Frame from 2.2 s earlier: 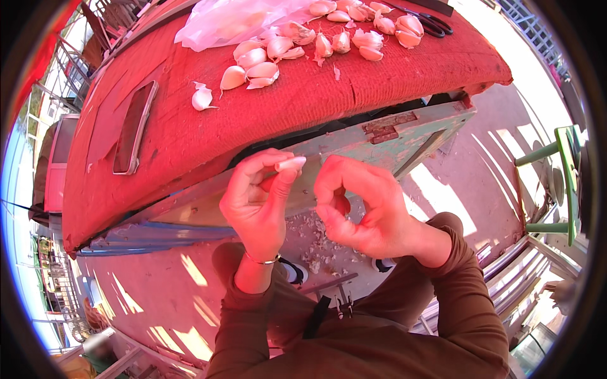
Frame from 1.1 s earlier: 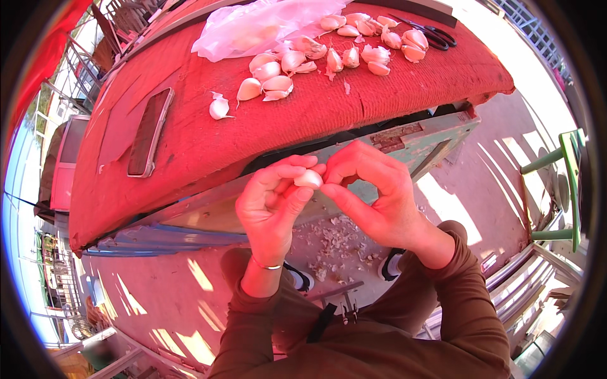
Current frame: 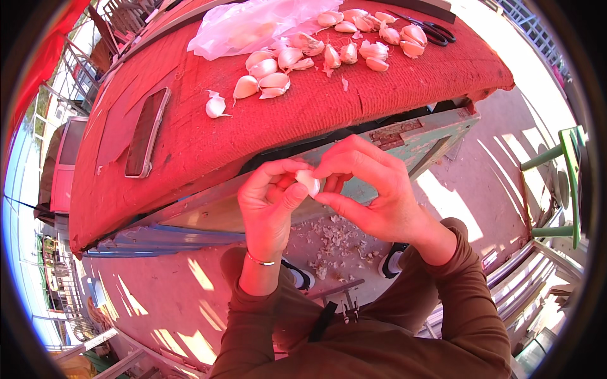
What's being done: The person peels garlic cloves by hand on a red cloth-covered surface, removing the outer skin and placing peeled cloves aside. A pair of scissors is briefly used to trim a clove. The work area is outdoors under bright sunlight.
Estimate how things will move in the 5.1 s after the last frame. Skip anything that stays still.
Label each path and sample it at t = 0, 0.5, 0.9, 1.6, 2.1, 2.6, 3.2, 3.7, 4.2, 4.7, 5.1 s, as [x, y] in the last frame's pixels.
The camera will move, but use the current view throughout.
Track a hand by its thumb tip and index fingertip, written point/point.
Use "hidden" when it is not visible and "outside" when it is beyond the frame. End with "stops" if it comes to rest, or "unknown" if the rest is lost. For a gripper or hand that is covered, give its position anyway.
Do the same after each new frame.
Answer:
left hand: [303, 186]/[297, 166] [303, 188]/[301, 169] [303, 183]/[301, 162] [294, 176]/[298, 159] [291, 176]/[296, 154] [298, 180]/[297, 162] [298, 176]/[299, 159] [300, 176]/[300, 160] [315, 180]/[304, 163] [304, 180]/[293, 162] [313, 181]/[305, 167]
right hand: [323, 199]/[324, 183] [324, 196]/[330, 184] [334, 184]/[340, 176] [338, 195]/[339, 184] [328, 186]/[324, 170] [321, 192]/[321, 172] [322, 191]/[319, 171] [322, 192]/[322, 176] [328, 174]/[329, 167] [341, 168]/[340, 167] [334, 174]/[334, 169]

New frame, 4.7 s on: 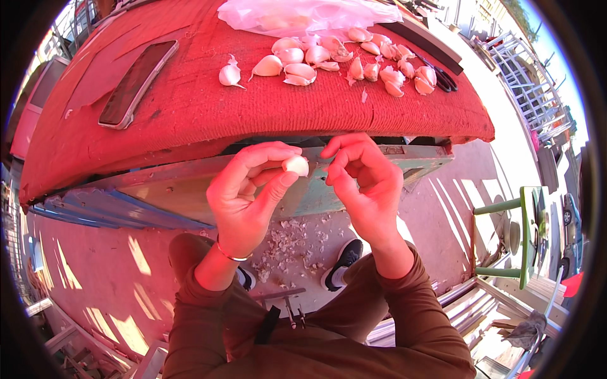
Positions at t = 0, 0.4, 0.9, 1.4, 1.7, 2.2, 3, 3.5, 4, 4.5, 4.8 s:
garlic clove: [297, 166] [307, 171] [302, 167] [298, 167] [300, 168] [302, 170] [303, 172] [303, 168] [312, 174] [299, 167] [303, 169]
left hand: [294, 174]/[289, 154] [301, 178]/[299, 162] [298, 175]/[296, 159] [292, 172]/[291, 150] [291, 169]/[296, 151] [294, 173]/[300, 153] [293, 174]/[299, 157] [297, 174]/[298, 157] [308, 178]/[309, 166] [292, 169]/[292, 150] [294, 171]/[298, 152]
right hand: [330, 172]/[331, 171] [324, 176]/[327, 171] [327, 176]/[331, 172] [337, 171]/[337, 173] [338, 183]/[332, 178] [311, 190]/[315, 167] [309, 191]/[320, 173] [320, 182]/[326, 173] [326, 176]/[329, 174] [325, 177]/[327, 165] [313, 187]/[317, 163]

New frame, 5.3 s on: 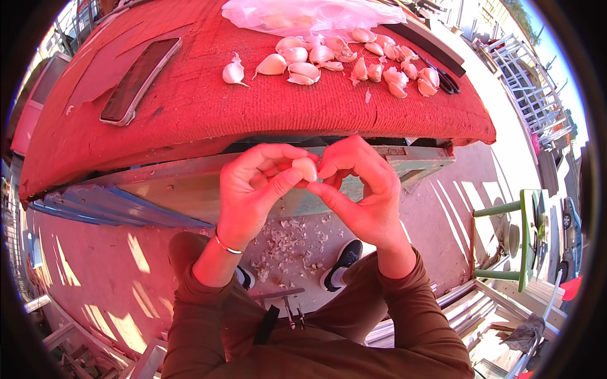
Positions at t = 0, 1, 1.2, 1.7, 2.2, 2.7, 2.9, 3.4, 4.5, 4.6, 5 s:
left hand: [297, 171]/[301, 152] [296, 167]/[295, 152] [296, 169]/[296, 154] [297, 170]/[299, 160] [296, 168]/[299, 160] [300, 173]/[296, 157] [303, 179]/[298, 162] [311, 184]/[306, 169] [294, 170]/[296, 156] [291, 168]/[295, 155] [290, 166]/[297, 157]
right hand: [314, 189]/[320, 167] [316, 183]/[323, 173] [316, 186]/[319, 171] [314, 190]/[318, 172] [311, 191]/[320, 177] [316, 184]/[323, 178] [319, 179]/[322, 174] [324, 178]/[327, 176] [327, 176]/[328, 177] [327, 180]/[328, 177] [314, 190]/[315, 169]

